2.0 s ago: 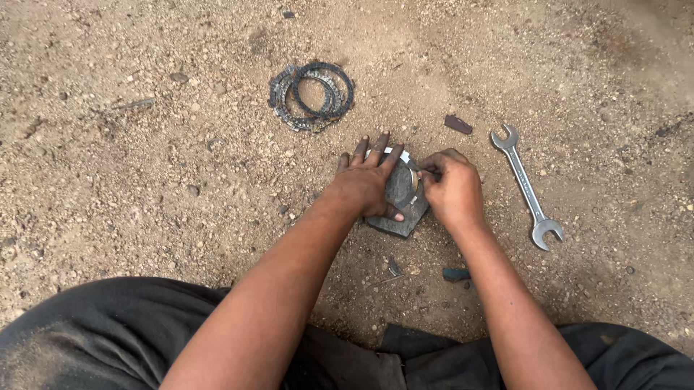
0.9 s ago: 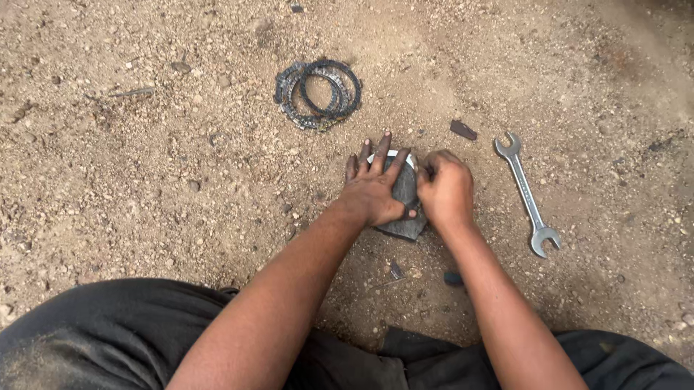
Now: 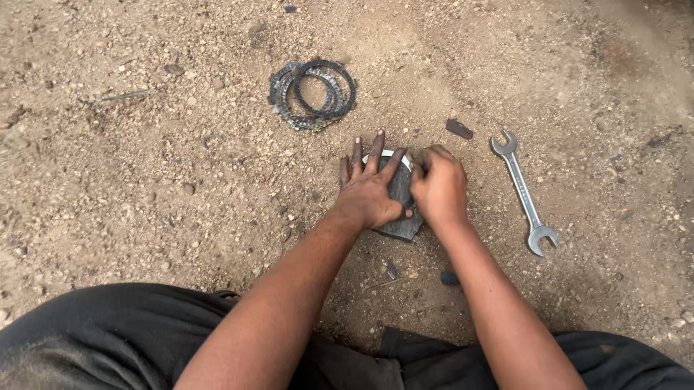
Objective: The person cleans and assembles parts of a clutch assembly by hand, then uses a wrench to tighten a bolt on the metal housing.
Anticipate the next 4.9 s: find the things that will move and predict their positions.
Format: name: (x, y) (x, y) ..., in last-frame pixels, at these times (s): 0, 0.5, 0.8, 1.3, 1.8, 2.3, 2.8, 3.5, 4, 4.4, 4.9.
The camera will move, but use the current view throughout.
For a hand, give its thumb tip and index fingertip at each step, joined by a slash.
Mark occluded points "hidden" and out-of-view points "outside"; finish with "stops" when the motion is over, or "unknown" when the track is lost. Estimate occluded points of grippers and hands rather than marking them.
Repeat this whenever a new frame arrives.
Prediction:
thin dark scraper blade: (421, 167) (425, 185) (427, 187) (421, 169) (427, 183) (423, 174) (419, 169) (422, 168) (427, 175) (430, 181) (427, 169)
left hand: (411, 219)/(403, 147) (408, 217)/(404, 147) (405, 217)/(405, 145) (406, 218)/(405, 147) (409, 217)/(410, 144) (409, 219)/(408, 145) (407, 219)/(410, 145) (410, 215)/(410, 146) (403, 197)/(409, 139) (409, 219)/(411, 150) (412, 216)/(412, 145)
right hand: (419, 169)/(417, 168) (420, 185)/(424, 185) (425, 189)/(427, 187) (415, 169)/(417, 171) (422, 182)/(428, 182) (417, 172)/(419, 171) (416, 171)/(419, 165) (419, 172)/(424, 168) (413, 166)/(416, 161) (423, 182)/(423, 173) (422, 171)/(425, 172)

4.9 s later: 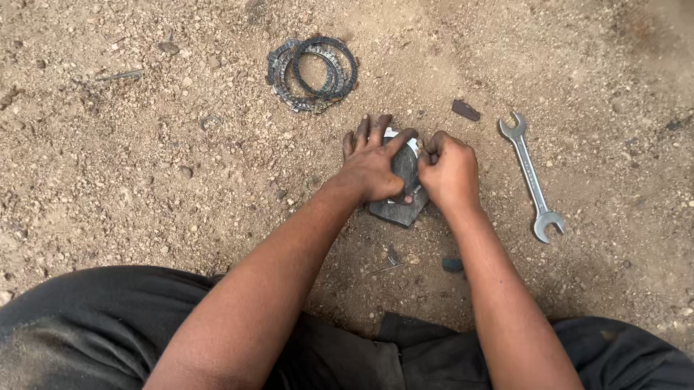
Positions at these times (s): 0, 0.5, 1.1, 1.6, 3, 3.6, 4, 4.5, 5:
silver toothed clutch plate ring: (393, 163) (398, 167) (399, 181) (397, 171) (403, 168) stops
thin dark scraper blade: (429, 155) (453, 153) (473, 167) (461, 173) (468, 176) (440, 183) (444, 180) (440, 188) (437, 192)
left hand: (413, 204)/(415, 130) (406, 205)/(426, 138) (404, 210)/(395, 140) (417, 204)/(374, 140) (406, 211)/(423, 137) (417, 209)/(425, 133) (427, 207)/(426, 137) stops
right hand: (425, 157)/(428, 158) (443, 151)/(450, 144) (479, 151)/(474, 130) (459, 168)/(449, 163) (470, 156)/(459, 159) (439, 185)/(437, 176) (436, 183)/(437, 171) (430, 191)/(428, 182) (428, 198)/(427, 184)

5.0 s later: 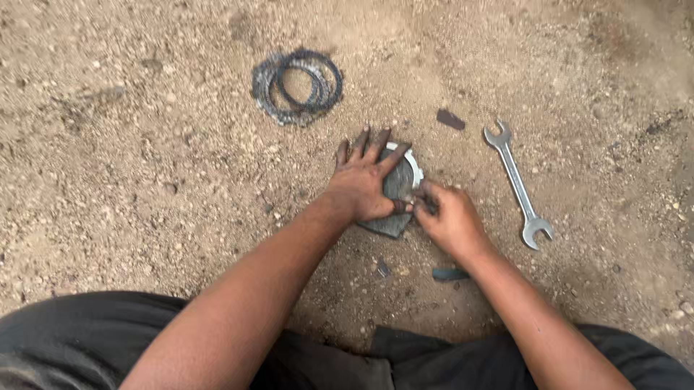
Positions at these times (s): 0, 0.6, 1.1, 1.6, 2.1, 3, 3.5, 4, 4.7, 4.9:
thin dark scraper blade: (425, 200) (425, 196) (424, 199) (427, 190) (431, 196) (432, 190) (431, 196) (426, 199) (432, 186) (427, 197)
right hand: (417, 207)/(416, 192) (415, 200)/(412, 189) (418, 207)/(417, 190) (421, 195)/(415, 185) (422, 201)/(418, 193) (421, 193)/(418, 188) (418, 199)/(416, 188) (419, 207)/(412, 199) (422, 193)/(418, 185) (417, 202)/(412, 193)

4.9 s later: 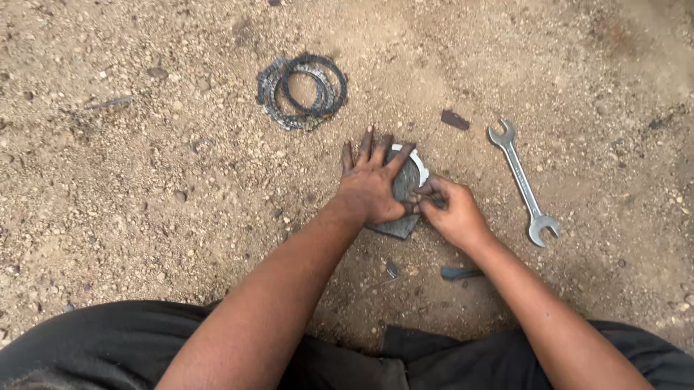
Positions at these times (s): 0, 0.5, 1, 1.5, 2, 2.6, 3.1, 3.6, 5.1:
thin dark scraper blade: (432, 197) (435, 195) (435, 187) (437, 180) (440, 179) (433, 196) (436, 192) (438, 188) (513, 163)
left hand: (419, 218)/(411, 143) (422, 214)/(410, 141) (419, 212)/(409, 138) (420, 217)/(408, 141) (420, 214)/(411, 140) (420, 214)/(409, 140) (424, 213)/(412, 140) (422, 211)/(409, 138) (384, 188)/(423, 139)
right hand: (421, 202)/(417, 193) (429, 202)/(424, 196) (427, 193)/(423, 182) (427, 185)/(424, 180) (432, 185)/(427, 174) (426, 200)/(423, 190) (426, 201)/(423, 192) (426, 192)/(424, 187) (501, 159)/(498, 152)

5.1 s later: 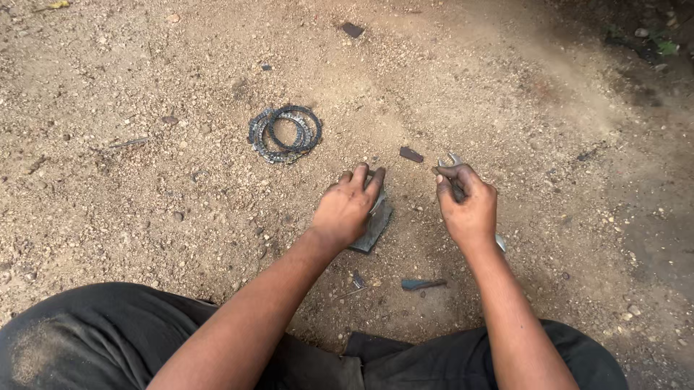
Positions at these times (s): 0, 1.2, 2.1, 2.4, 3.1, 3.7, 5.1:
thin dark scraper blade: (451, 185) (435, 220) (421, 216) (419, 211) (403, 217) (386, 229) (388, 217)
left hand: (349, 209)/(381, 169) (346, 221)/(353, 209) (361, 219)/(364, 208) (358, 219)/(364, 209) (354, 220)/(363, 214) (362, 229)/(359, 211) (363, 242)/(381, 180)
right hand: (441, 182)/(438, 176) (433, 206)/(428, 202) (419, 199)/(417, 218) (419, 202)/(406, 204) (400, 228)/(398, 209) (384, 234)/(379, 225) (388, 225)/(386, 213)

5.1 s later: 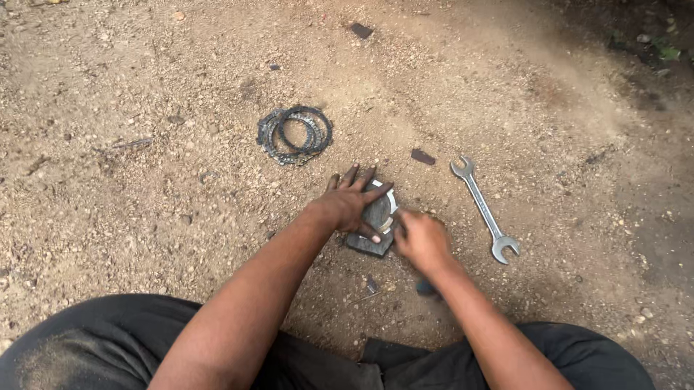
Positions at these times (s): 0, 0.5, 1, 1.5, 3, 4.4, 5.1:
thin dark scraper blade: (399, 223) (407, 224) (404, 218) (403, 216) (394, 236) (395, 233) (404, 224)
right hand: (400, 231)/(397, 219) (400, 224)/(401, 216) (401, 225)/(400, 214) (407, 223)/(404, 206) (404, 253)/(391, 223) (406, 245)/(390, 224) (417, 234)/(403, 219)

